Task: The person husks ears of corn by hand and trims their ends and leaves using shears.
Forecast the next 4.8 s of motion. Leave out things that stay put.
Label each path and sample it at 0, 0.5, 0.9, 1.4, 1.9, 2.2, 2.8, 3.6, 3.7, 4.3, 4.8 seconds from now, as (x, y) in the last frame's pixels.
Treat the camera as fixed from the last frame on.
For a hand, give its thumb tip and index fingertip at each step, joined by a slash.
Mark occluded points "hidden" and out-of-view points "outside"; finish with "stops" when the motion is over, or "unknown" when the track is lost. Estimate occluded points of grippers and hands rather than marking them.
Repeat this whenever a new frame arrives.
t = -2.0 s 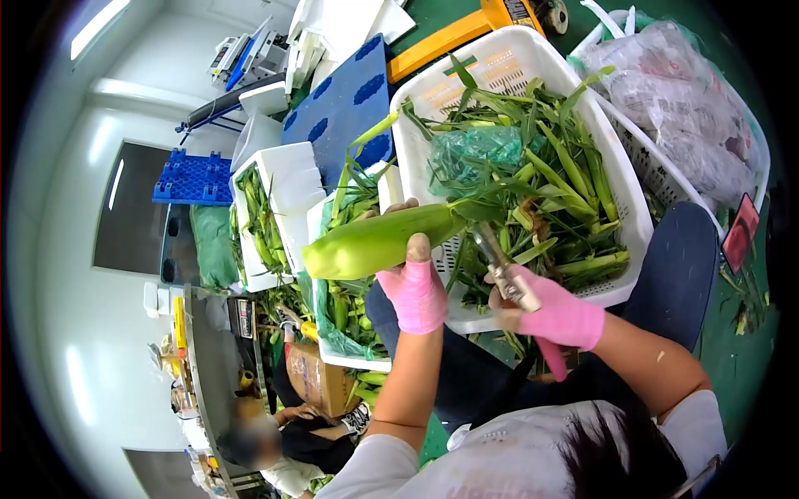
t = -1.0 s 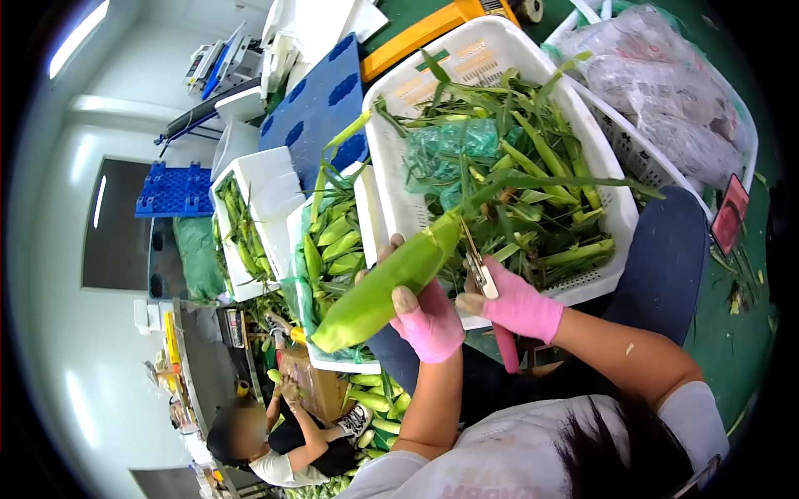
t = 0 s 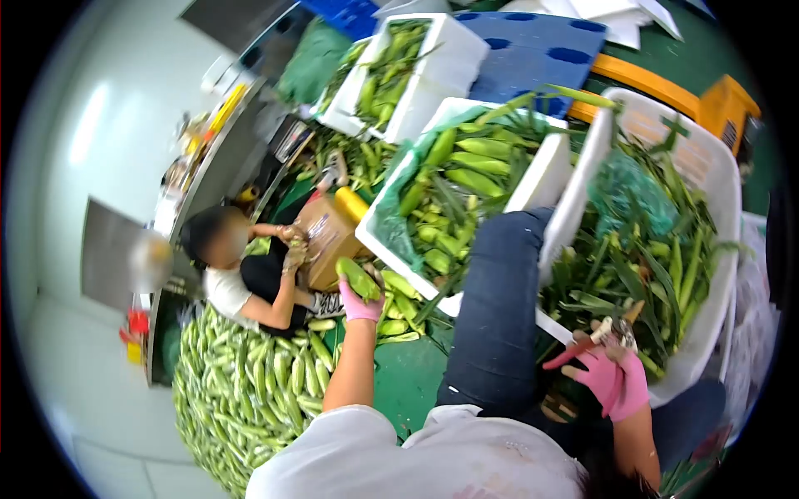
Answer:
pink-handled shears: (609, 334) (603, 327) (605, 341) (658, 291) (676, 297) (666, 287) (717, 280) (655, 308) (659, 305) (666, 314) (632, 299)
green ear of corn: hidden (468, 242) (479, 237) (523, 138) (695, 275) (682, 268) (710, 248) (667, 274) (659, 265) (531, 228) hidden
left hand: (341, 271)/(357, 264) (410, 222)/(417, 217) (481, 244)/(480, 251) (512, 190)/(503, 160) (629, 308)/(634, 244) (633, 284)/(631, 238) (663, 208)/(669, 189) (627, 263)/(628, 242) (615, 247)/(624, 240) (467, 219)/(503, 208) (346, 277)/(349, 272)
right hand: (612, 352)/(598, 323) (629, 328)/(601, 313) (627, 351)/(598, 332) (635, 314)/(640, 264) (665, 316)/(688, 270) (657, 298)/(657, 285) (714, 291)/(726, 286) (639, 318)/(641, 305) (644, 312)/(641, 310) (653, 316)/(644, 308) (655, 306)/(637, 292)

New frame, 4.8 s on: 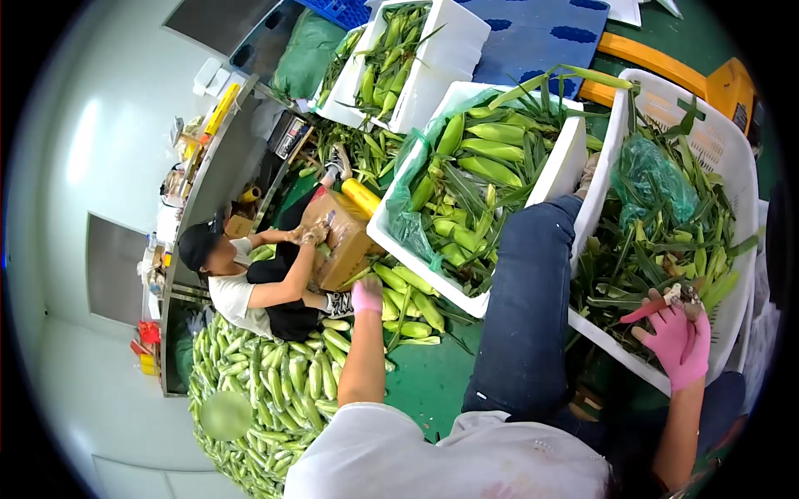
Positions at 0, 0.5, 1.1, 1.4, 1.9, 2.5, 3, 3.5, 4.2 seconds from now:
pink-handled shears: (669, 299) (675, 276) (707, 291) (722, 313) (705, 287) (731, 301) (708, 307) (694, 325) (697, 309)
green ear of corn: (451, 135) (452, 134) (622, 137) (700, 249) (680, 237) (735, 259) (669, 268) (661, 248) (511, 266)
left hand: (359, 278)/(362, 272) (444, 150)/(434, 151) (632, 205)/(622, 159) (681, 289)/(694, 230) (663, 256)/(680, 222) (707, 290)/(703, 260) (673, 245)/(675, 241) (673, 280)/(661, 244) (476, 249)/(536, 239)
right hand: (691, 307)/(674, 292) (693, 290)/(674, 269) (690, 317)/(694, 269) (704, 332)/(732, 284) (695, 303)/(690, 299) (720, 322)/(724, 295) (690, 336)/(694, 294) (680, 346)/(696, 294) (722, 301)/(709, 296)

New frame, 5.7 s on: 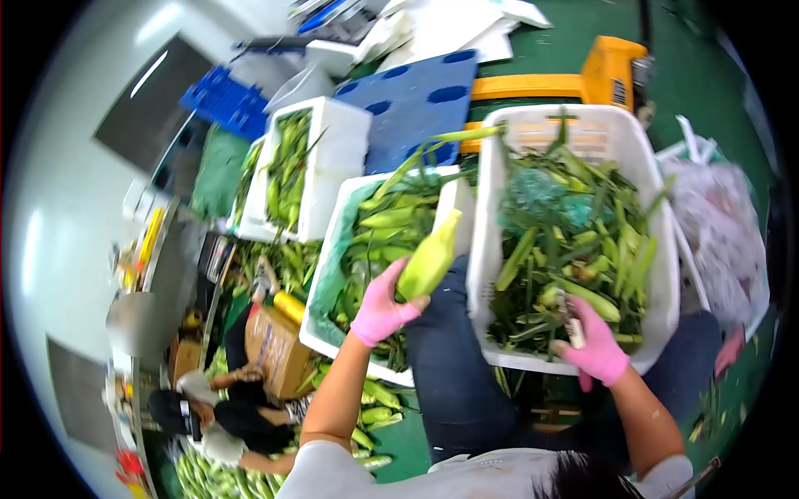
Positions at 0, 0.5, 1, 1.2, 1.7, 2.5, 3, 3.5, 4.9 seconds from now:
pink-handled shears: (572, 327) (614, 312) (637, 293) (615, 307) (594, 329) (602, 329) (566, 310) (584, 301) (623, 295)
green ear of corn: (428, 261) (594, 271) (657, 263) (621, 267) (573, 302) (527, 340) (328, 393) hidden hidden
green ear of corn: hidden hidden hidden hidden hidden hidden (368, 245) (383, 233) (418, 186)
left hand: (429, 302)/(415, 257) (559, 292)/(567, 267) (603, 272)/(623, 238) (591, 256)/(599, 262) (543, 335)/(544, 283) (492, 349)/(521, 343) (326, 394)/(331, 394) (389, 233)/(392, 225) (347, 103)/(380, 107)
right hand: (556, 350)/(567, 299) (609, 321)/(610, 305) (632, 304)/(632, 282) (602, 321)/(615, 293) (583, 351)/(593, 302) (591, 357)/(587, 340) (600, 292)/(565, 305) (606, 292)/(587, 294) (609, 315)/(602, 301)

